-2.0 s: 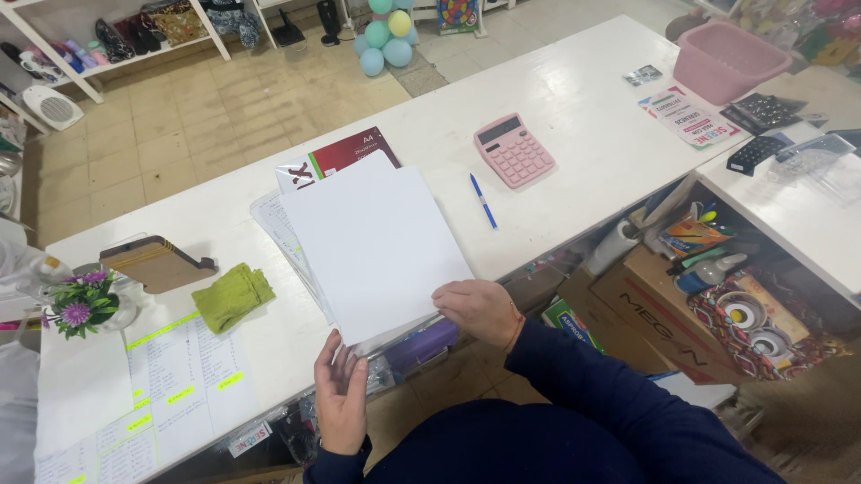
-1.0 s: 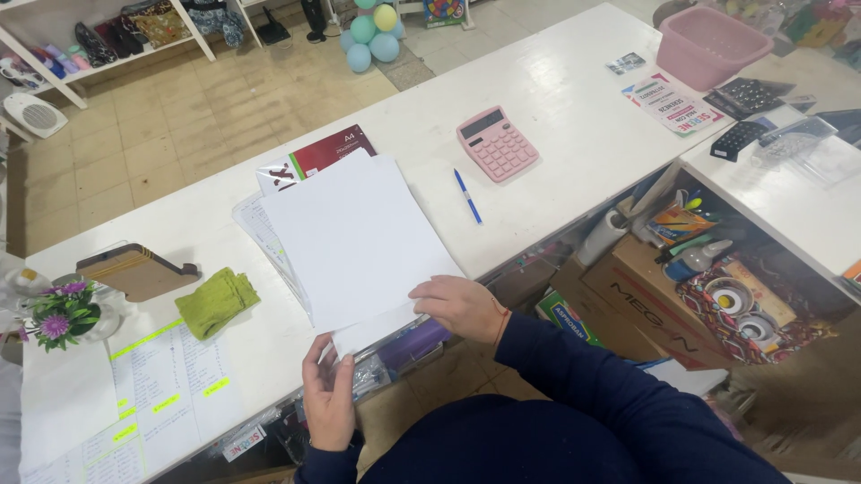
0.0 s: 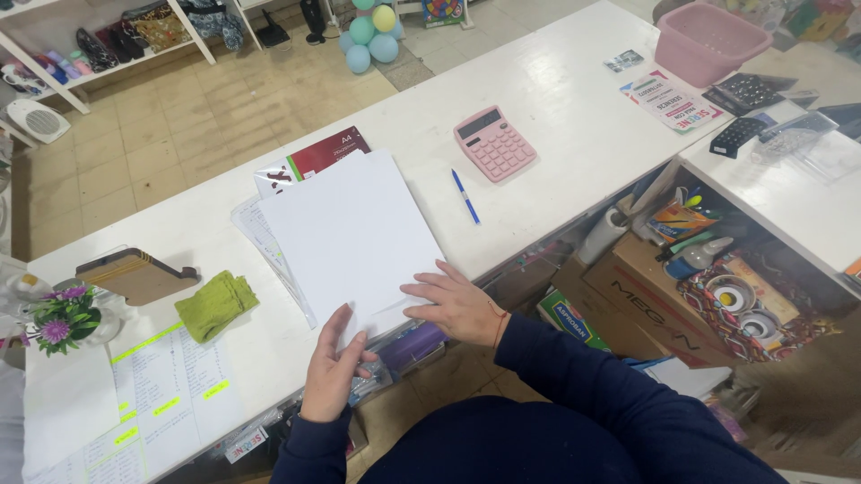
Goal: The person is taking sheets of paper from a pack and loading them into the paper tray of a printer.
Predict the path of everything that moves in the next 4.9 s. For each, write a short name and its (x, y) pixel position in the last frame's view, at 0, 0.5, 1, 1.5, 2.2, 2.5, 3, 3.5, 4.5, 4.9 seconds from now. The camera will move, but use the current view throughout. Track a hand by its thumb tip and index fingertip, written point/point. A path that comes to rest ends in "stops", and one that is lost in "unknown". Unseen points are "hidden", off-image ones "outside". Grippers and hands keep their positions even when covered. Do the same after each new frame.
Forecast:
white paper sheet: (355, 239) (358, 242) (361, 243) (365, 274) (329, 399) outside outside outside outside outside
left hand: (359, 336)/(344, 309) (366, 342)/(343, 317) (365, 345)/(329, 320) (384, 358)/(396, 337) outside/(380, 475) outside outside outside outside outside
right hand: (429, 318)/(409, 313) (421, 310)/(404, 289) (427, 305)/(413, 299) (417, 358)/(404, 350) (426, 403)/(407, 394) outside outside outside outside outside

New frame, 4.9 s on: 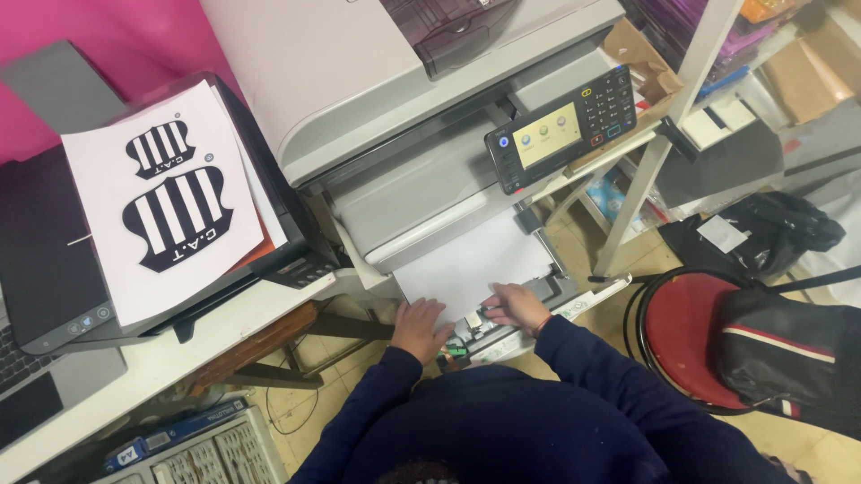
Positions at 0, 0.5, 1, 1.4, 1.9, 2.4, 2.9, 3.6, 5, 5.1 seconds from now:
left hand: (451, 327)/(441, 306) (469, 346)/(443, 314) (419, 377)/(406, 359) (305, 467)/(296, 444) outside outside outside outside outside outside
right hand: (495, 285)/(491, 292) (493, 310)/(502, 288) (438, 354)/(432, 330) (326, 459)/(315, 435) outside outside outside outside outside outside

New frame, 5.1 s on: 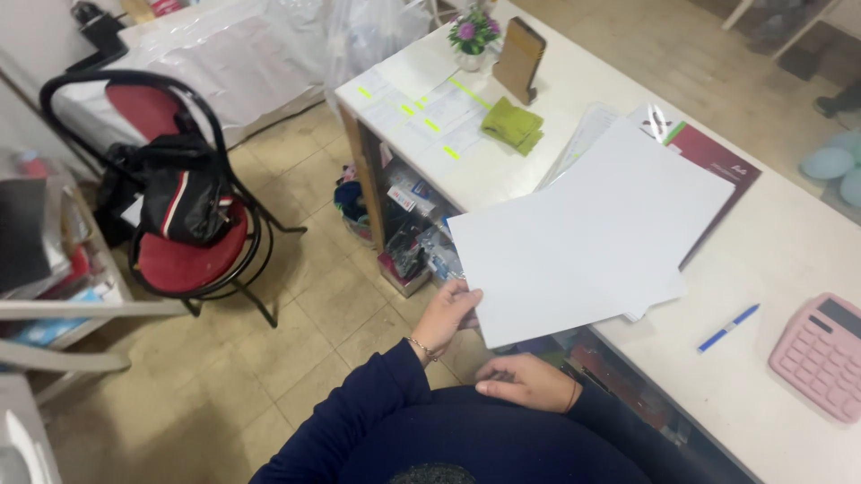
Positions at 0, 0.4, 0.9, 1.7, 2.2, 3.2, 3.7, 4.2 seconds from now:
white paper sheet: (560, 261) (351, 325) (92, 480) outside outside outside outside outside
left hand: (477, 293)/(478, 290) (278, 396)/(274, 379) outside outside outside outside outside (334, 378)/(337, 358)
right hand: (484, 388)/(478, 379) (393, 330)/(387, 327) outside outside outside outside outside/(75, 481) (360, 393)/(361, 375)

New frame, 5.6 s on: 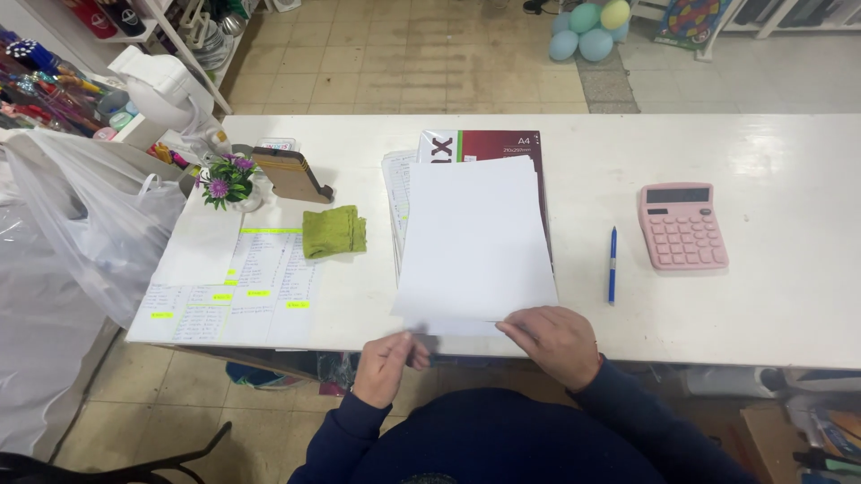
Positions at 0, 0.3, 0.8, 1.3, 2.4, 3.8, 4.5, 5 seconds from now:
white paper sheet: (475, 245) (453, 293) (375, 372) outside outside outside outside outside
left hand: (406, 336)/(423, 355) (438, 352)/(449, 371) (369, 459)/(375, 451) outside outside outside outside outside
right hand: (504, 327)/(514, 325) (477, 415)/(466, 393) (452, 402)/(444, 396) outside outside outside outside outside

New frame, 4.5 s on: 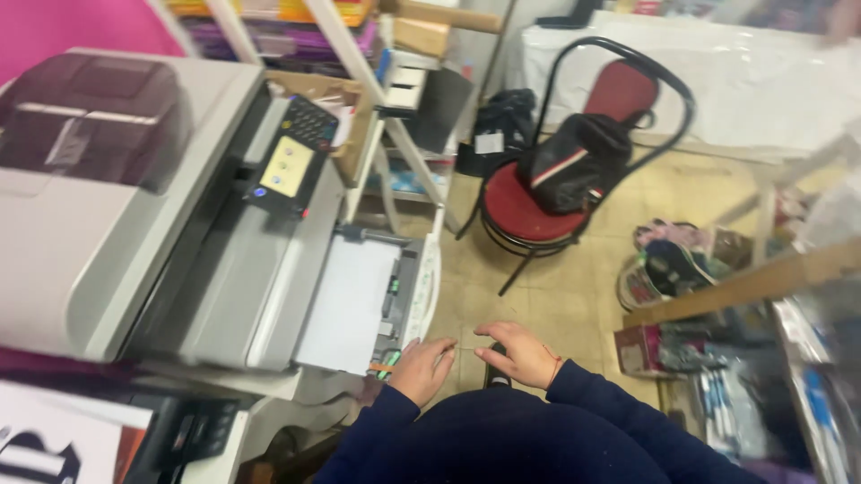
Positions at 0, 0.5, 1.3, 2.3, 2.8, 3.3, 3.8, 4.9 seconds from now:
left hand: (450, 356)/(452, 342) (667, 438)/(669, 427) outside outside outside outside outside outside
right hand: (480, 353)/(477, 331) (703, 482)/(702, 459) outside outside outside outside outside outside

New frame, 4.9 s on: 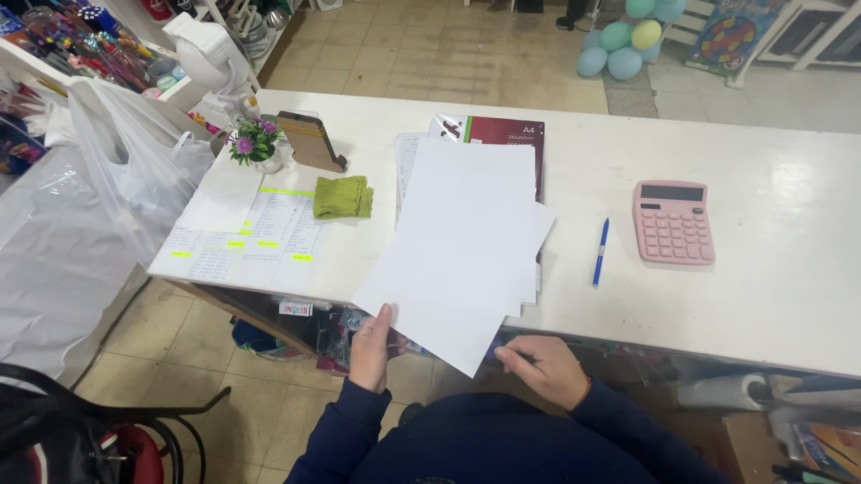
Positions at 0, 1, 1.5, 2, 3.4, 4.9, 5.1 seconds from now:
white paper sheet: (455, 273) outside outside outside outside outside hidden
left hand: (384, 309)/(395, 326) outside outside outside outside outside outside
right hand: (501, 353)/(504, 359) (369, 458)/(369, 450) outside outside outside outside outside

